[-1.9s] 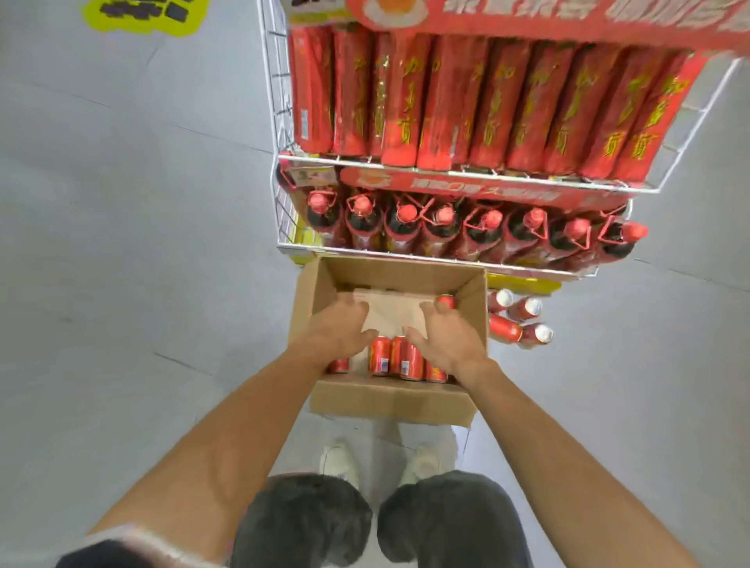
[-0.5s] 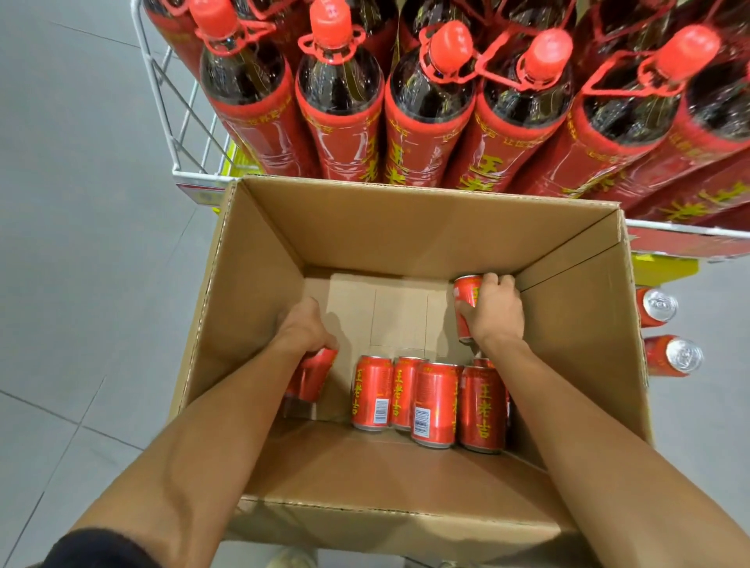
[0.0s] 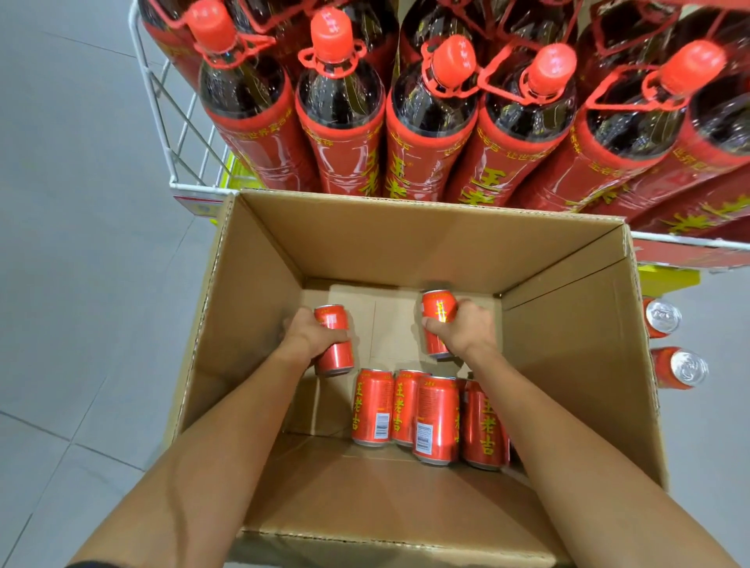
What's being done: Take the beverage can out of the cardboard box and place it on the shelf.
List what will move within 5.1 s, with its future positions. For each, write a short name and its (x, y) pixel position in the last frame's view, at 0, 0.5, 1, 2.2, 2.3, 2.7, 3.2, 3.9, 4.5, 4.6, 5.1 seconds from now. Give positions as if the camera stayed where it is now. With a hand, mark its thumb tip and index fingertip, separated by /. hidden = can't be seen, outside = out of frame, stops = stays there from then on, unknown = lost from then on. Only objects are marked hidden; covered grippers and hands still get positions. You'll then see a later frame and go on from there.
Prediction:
red beverage can: (333, 340) (370, 305) hidden hidden hidden hidden hidden hidden hidden hidden hidden
left hand: (350, 338)/(321, 320) (382, 316)/(354, 287) unknown
right hand: (418, 319)/(446, 320) (403, 312)/(440, 293) unknown

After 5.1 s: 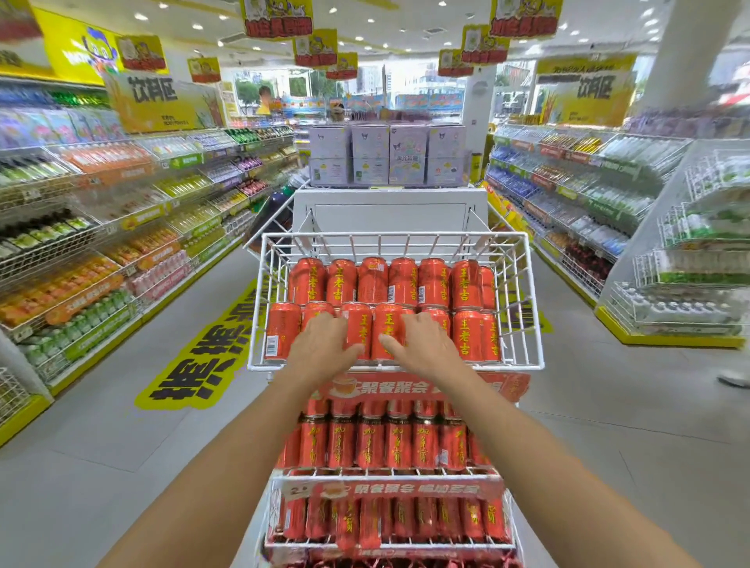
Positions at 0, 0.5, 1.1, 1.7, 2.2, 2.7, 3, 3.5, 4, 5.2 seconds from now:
red beverage can: hidden outside outside outside outside outside outside outside (375, 441) (433, 331)
red beverage can: hidden outside outside outside outside outside outside outside (432, 463) (468, 329)
left hand: (363, 345)/(341, 349) (338, 462)/(327, 427) outside outside outside outside outside (347, 563)/(340, 535) (387, 420)/(370, 393) (448, 313)/(422, 310)
right hand: (381, 335)/(404, 326) (363, 451)/(387, 406) outside outside outside outside outside outside/(396, 524) (412, 435)/(440, 404) (453, 312)/(475, 299)

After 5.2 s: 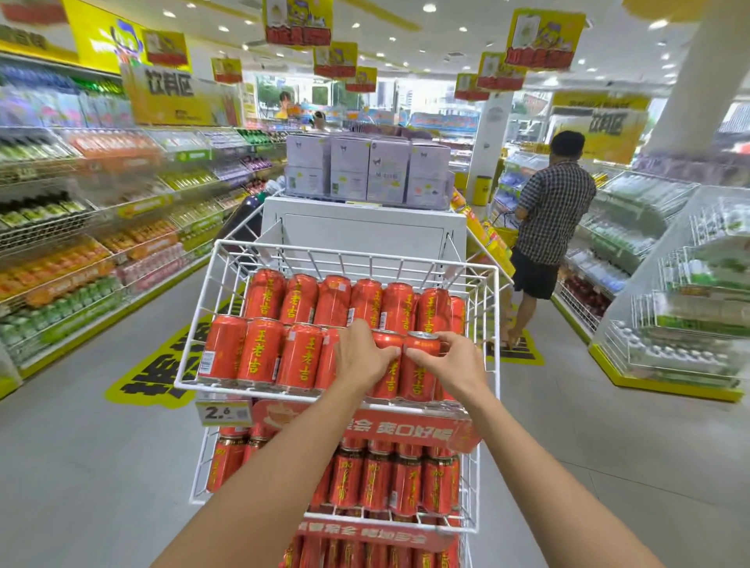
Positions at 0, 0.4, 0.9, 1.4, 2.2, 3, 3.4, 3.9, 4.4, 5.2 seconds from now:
left hand: (400, 347)/(372, 341) (397, 344)/(378, 345) (397, 342)/(377, 342) (397, 344)/(379, 346) (406, 353)/(381, 344) outside outside outside outside outside
right hand: (403, 347)/(435, 334) (405, 347)/(425, 353) (402, 349)/(418, 354) (404, 349)/(431, 364) (411, 367)/(432, 371) outside/(360, 521) outside/(202, 490) outside outside outside

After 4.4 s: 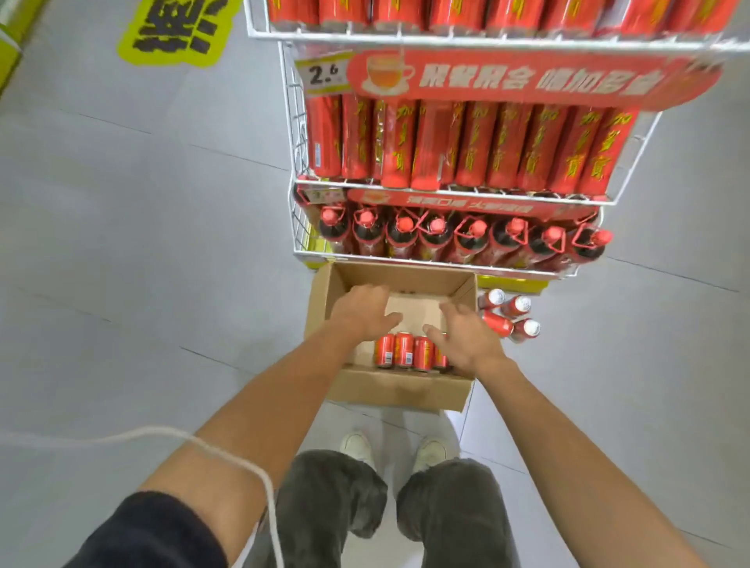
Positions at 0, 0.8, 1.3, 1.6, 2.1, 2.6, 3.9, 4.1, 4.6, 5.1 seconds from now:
red beverage can: (384, 350) (383, 352) (384, 348) (385, 340) (386, 331) (387, 323) outside hidden hidden hidden
red beverage can: (404, 349) (401, 353) (402, 349) (401, 349) (402, 340) (404, 325) outside hidden hidden hidden
left hand: (400, 315)/(380, 306) (388, 336)/(379, 337) (390, 336)/(378, 334) (390, 329)/(380, 329) (391, 324)/(378, 327) (394, 321)/(381, 326) outside unknown
right hand: (427, 324)/(444, 305) (395, 334)/(406, 334) (400, 334)/(409, 334) (400, 334)/(409, 333) (396, 329)/(409, 333) (397, 315)/(408, 320) outside unknown

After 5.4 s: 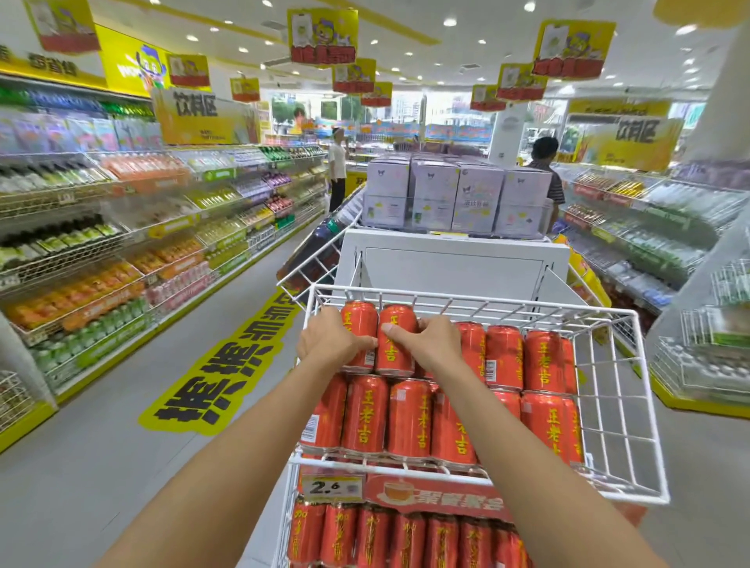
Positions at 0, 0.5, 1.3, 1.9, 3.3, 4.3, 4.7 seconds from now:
left hand: (379, 338)/(340, 329) (374, 338)/(344, 338) (363, 335)/(338, 342) (407, 450)/(387, 407) outside outside outside
right hand: (383, 324)/(403, 342) (381, 321)/(398, 340) (386, 322)/(406, 341) (446, 438)/(465, 394) outside outside outside

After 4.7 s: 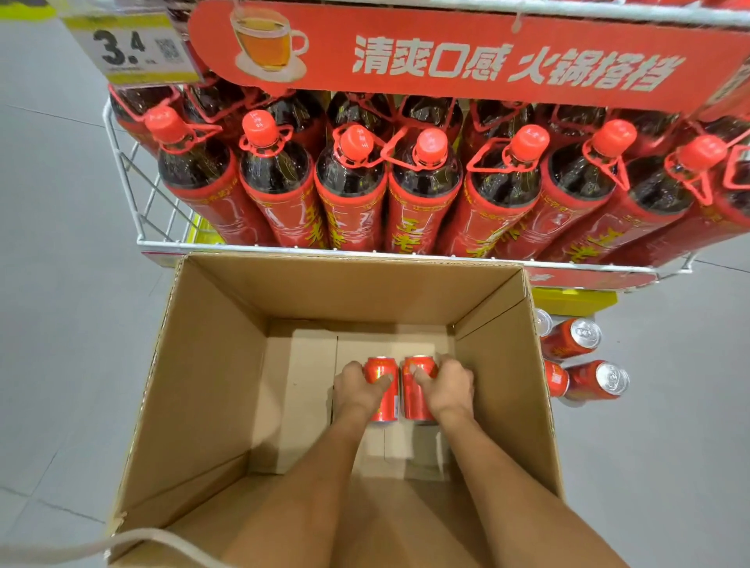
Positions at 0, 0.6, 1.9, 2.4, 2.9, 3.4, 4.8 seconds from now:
red beverage can: (381, 389) (351, 374) hidden hidden hidden hidden hidden
red beverage can: (420, 388) (403, 369) hidden hidden hidden hidden hidden
left hand: (392, 377)/(371, 382) (374, 378)/(342, 356) unknown
right hand: (411, 368)/(427, 373) (386, 378)/(406, 366) unknown

